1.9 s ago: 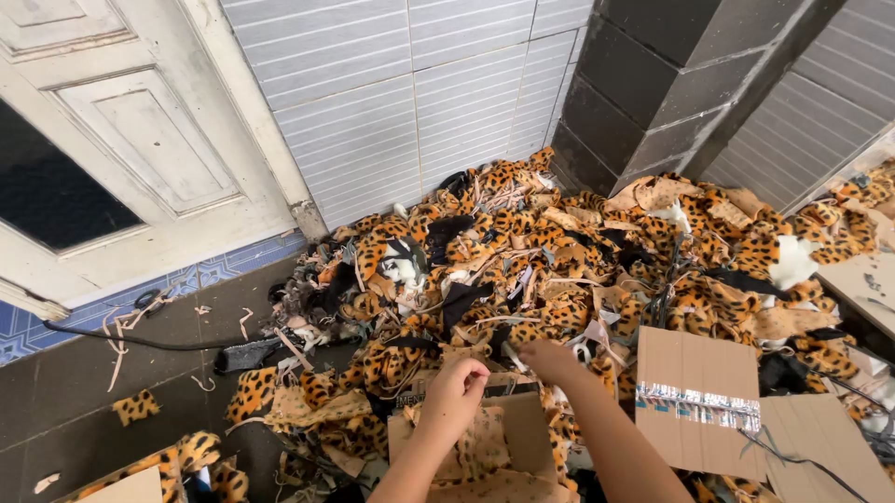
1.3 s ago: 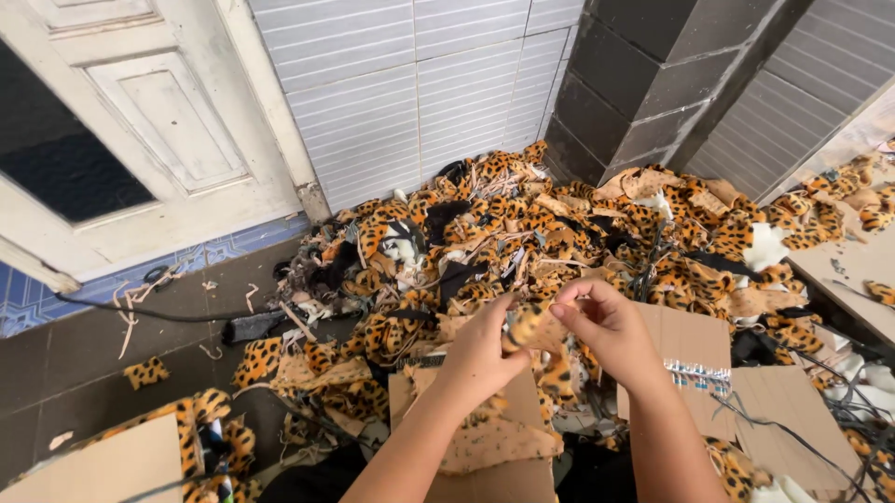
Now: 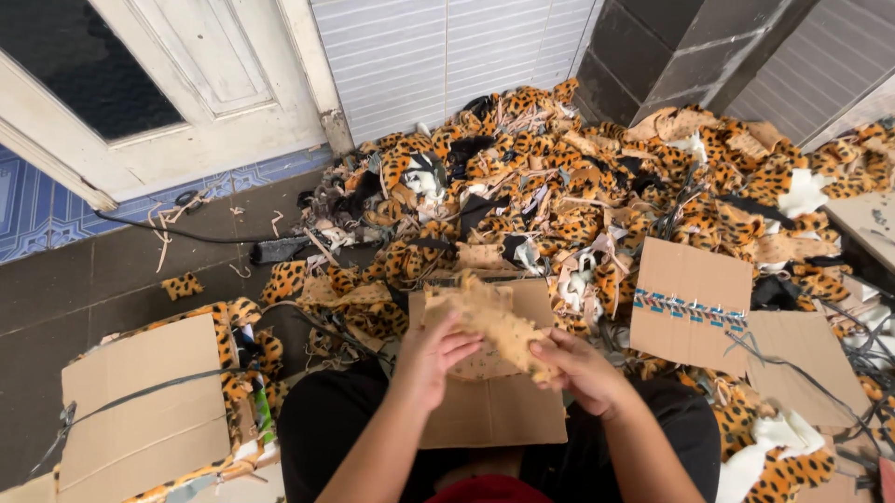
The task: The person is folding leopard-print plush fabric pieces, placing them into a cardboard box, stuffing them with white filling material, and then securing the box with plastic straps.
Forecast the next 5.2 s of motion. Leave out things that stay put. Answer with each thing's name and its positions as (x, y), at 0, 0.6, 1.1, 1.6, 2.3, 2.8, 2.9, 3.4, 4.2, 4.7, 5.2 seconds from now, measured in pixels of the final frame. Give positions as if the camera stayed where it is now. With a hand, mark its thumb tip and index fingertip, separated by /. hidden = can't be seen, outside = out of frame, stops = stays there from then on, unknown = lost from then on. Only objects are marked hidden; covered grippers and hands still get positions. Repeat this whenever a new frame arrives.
irregular leopard-print fabric piece: (501, 326) (488, 412) (483, 407) hidden hidden (507, 388) stops
rectangular leopard-print fabric piece: hidden hidden hidden hidden (564, 205) (540, 270) (530, 287) (531, 295) (531, 315) (527, 305) (527, 305)
left hand: (458, 310)/(464, 309) (425, 423)/(423, 432) (439, 385)/(439, 397) (509, 267)/(515, 275) (550, 236)/(548, 203) (539, 258)/(552, 232) (521, 279)/(531, 261) (500, 277)/(496, 269) (507, 286)/(532, 272) (532, 262)/(539, 263) (525, 232)/(534, 234)
right hand: (532, 350)/(521, 339) (543, 396)/(546, 395) (545, 379)/(549, 381) (572, 252)/(566, 249) (595, 196)/(573, 187) (542, 262)/(558, 214) (552, 265)/(547, 258) (579, 280)/(577, 273) (548, 344)/(533, 333) (583, 264)/(573, 259) (566, 224)/(555, 232)

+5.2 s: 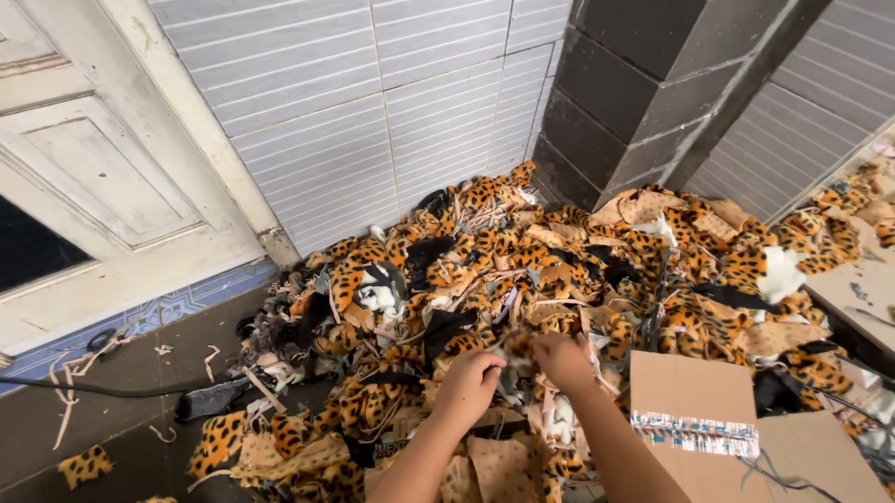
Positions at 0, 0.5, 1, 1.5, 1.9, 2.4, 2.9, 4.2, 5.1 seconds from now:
wide leopard-print fabric piece: (523, 345) (530, 356) (515, 485) outside outside outside stops
brown cardboard sheet: (454, 479) (454, 479) (454, 479) (454, 479) (454, 479) (454, 479) (454, 479) outside outside
left hand: (494, 368)/(505, 367) (519, 378)/(499, 321) outside/(504, 469) outside outside outside outside/(437, 500) outside/(365, 493) (464, 489)/(457, 444)
right hand: (539, 342)/(529, 349) (560, 343)/(555, 339) (532, 433)/(535, 390) outside outside outside outside/(475, 492) (550, 489)/(550, 466) (465, 467)/(464, 426)

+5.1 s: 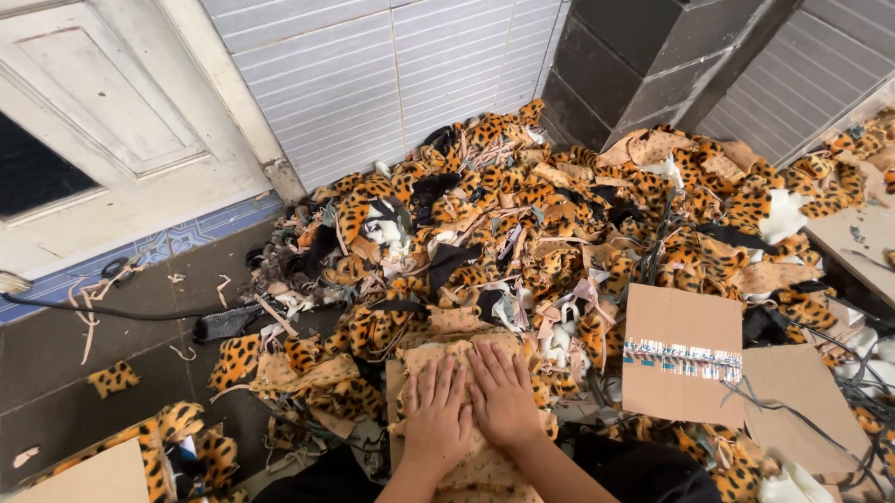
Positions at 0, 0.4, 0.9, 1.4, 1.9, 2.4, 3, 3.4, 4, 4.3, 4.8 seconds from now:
bunch of white plush scraps: (555, 340) (555, 340) (553, 317) (603, 290) (504, 350) (468, 411) (467, 395) (475, 395) (461, 395) (464, 401) (459, 389)
left hand: (469, 404)/(463, 365) (481, 408)/(466, 369) (506, 385)/(504, 364) (496, 357)/(491, 326) (472, 392)/(461, 338) (459, 425)/(469, 393) (444, 405)/(439, 374) (440, 396)/(436, 379) (421, 462)/(409, 480) (437, 433)/(428, 472) (514, 442)/(504, 382)
right hand: (470, 385)/(469, 349) (553, 314)/(558, 306) (566, 298)/(563, 294) (630, 257)/(633, 236) (568, 326)/(555, 313) (519, 419)/(507, 370) (499, 376)/(498, 365) (509, 400)/(511, 384) (494, 445)/(507, 451) (499, 447)/(513, 467) (577, 356)/(570, 357)

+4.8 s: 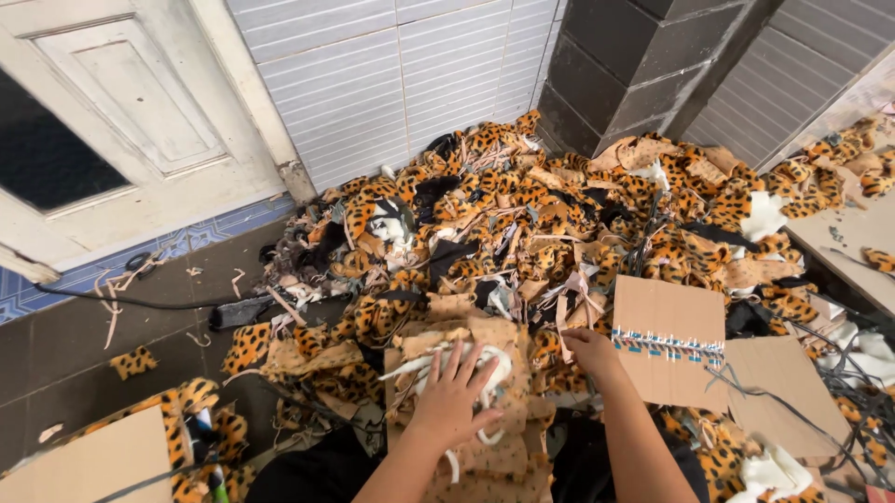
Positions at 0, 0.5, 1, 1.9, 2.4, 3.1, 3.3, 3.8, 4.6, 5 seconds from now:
black fabric scrap with pink trimmings: hidden (568, 300) (554, 273) (459, 398) (487, 411) (504, 411) (488, 411) (482, 417) (495, 420) (495, 420)
bunch of black and pink fabric strips: hidden hidden hidden hidden hidden hidden hidden (548, 303) (548, 303) (523, 289)
left hand: (505, 408)/(497, 356) (502, 412)/(493, 346) (499, 406)/(493, 345) (447, 379)/(458, 345) (430, 393)/(430, 376) (475, 432)/(465, 393) (497, 435)/(498, 372) (441, 414)/(446, 405) (493, 405)/(486, 350) (492, 406)/(483, 341)
right hand: (566, 336)/(560, 338) (568, 304)/(549, 275) (572, 263)/(568, 261) (469, 404)/(456, 388) (525, 379)/(516, 367) (517, 408)/(507, 403) (495, 406)/(485, 396) (502, 406)/(493, 404) (545, 323)/(510, 292) (547, 289)/(531, 278)

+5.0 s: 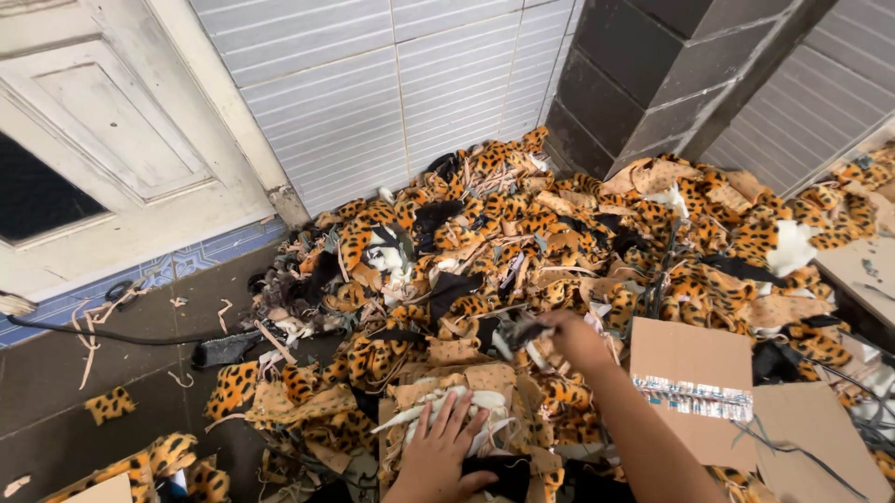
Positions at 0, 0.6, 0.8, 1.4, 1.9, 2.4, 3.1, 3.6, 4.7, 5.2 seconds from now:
bunch of black and pink fabric strips: (531, 335) (624, 313) (603, 339) (541, 453) (494, 487) outside (496, 499) outside outside (483, 477)
left hand: (496, 474)/(488, 405) (505, 483)/(495, 414) (544, 469)/(512, 380) (447, 487)/(458, 458) outside/(439, 486) outside/(439, 478) outside/(456, 486) outside/(414, 488) (429, 489)/(445, 485) (511, 476)/(508, 415)
right hand: (558, 339)/(540, 325) (646, 285)/(628, 275) (626, 309)/(606, 296) (590, 433)/(586, 418) (554, 473)/(548, 462) (604, 457)/(588, 440) (569, 467)/(545, 439) outside (555, 465)/(519, 454) (583, 380)/(568, 360)

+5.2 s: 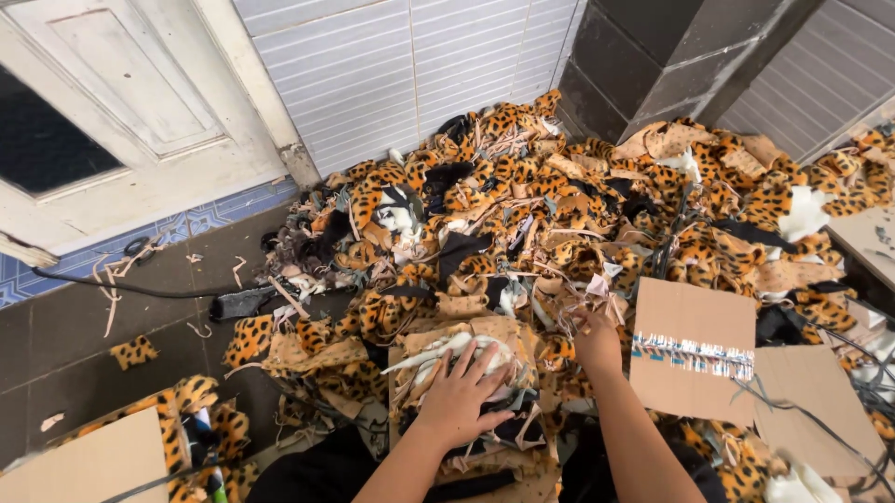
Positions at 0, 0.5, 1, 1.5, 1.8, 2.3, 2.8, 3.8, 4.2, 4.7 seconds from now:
small leopard-print fabric piece: hidden (562, 305) (594, 298) (469, 447) (485, 438) (482, 439) (480, 471) (495, 460) stops
white plush strip: hidden (545, 308) (545, 308) (545, 308) (545, 308) (545, 308) (545, 308) (545, 308) (552, 266) (528, 340)
left hand: (514, 414)/(513, 361) (511, 400)/(512, 355) (515, 411)/(513, 360) (422, 419)/(430, 442) (444, 455)/(420, 456) (432, 465)/(420, 470) (428, 475)/(412, 485) (517, 413)/(508, 354) (516, 411)/(505, 351) (510, 352)/(504, 323)
right hand: (586, 335)/(572, 316) (568, 308)/(557, 301) (611, 287)/(595, 283) (481, 481)/(474, 451) (542, 433)/(539, 419) (528, 443)/(526, 452) (523, 455)/(529, 447) (550, 322)/(534, 317) (559, 275)/(564, 277) (542, 332)/(528, 320)

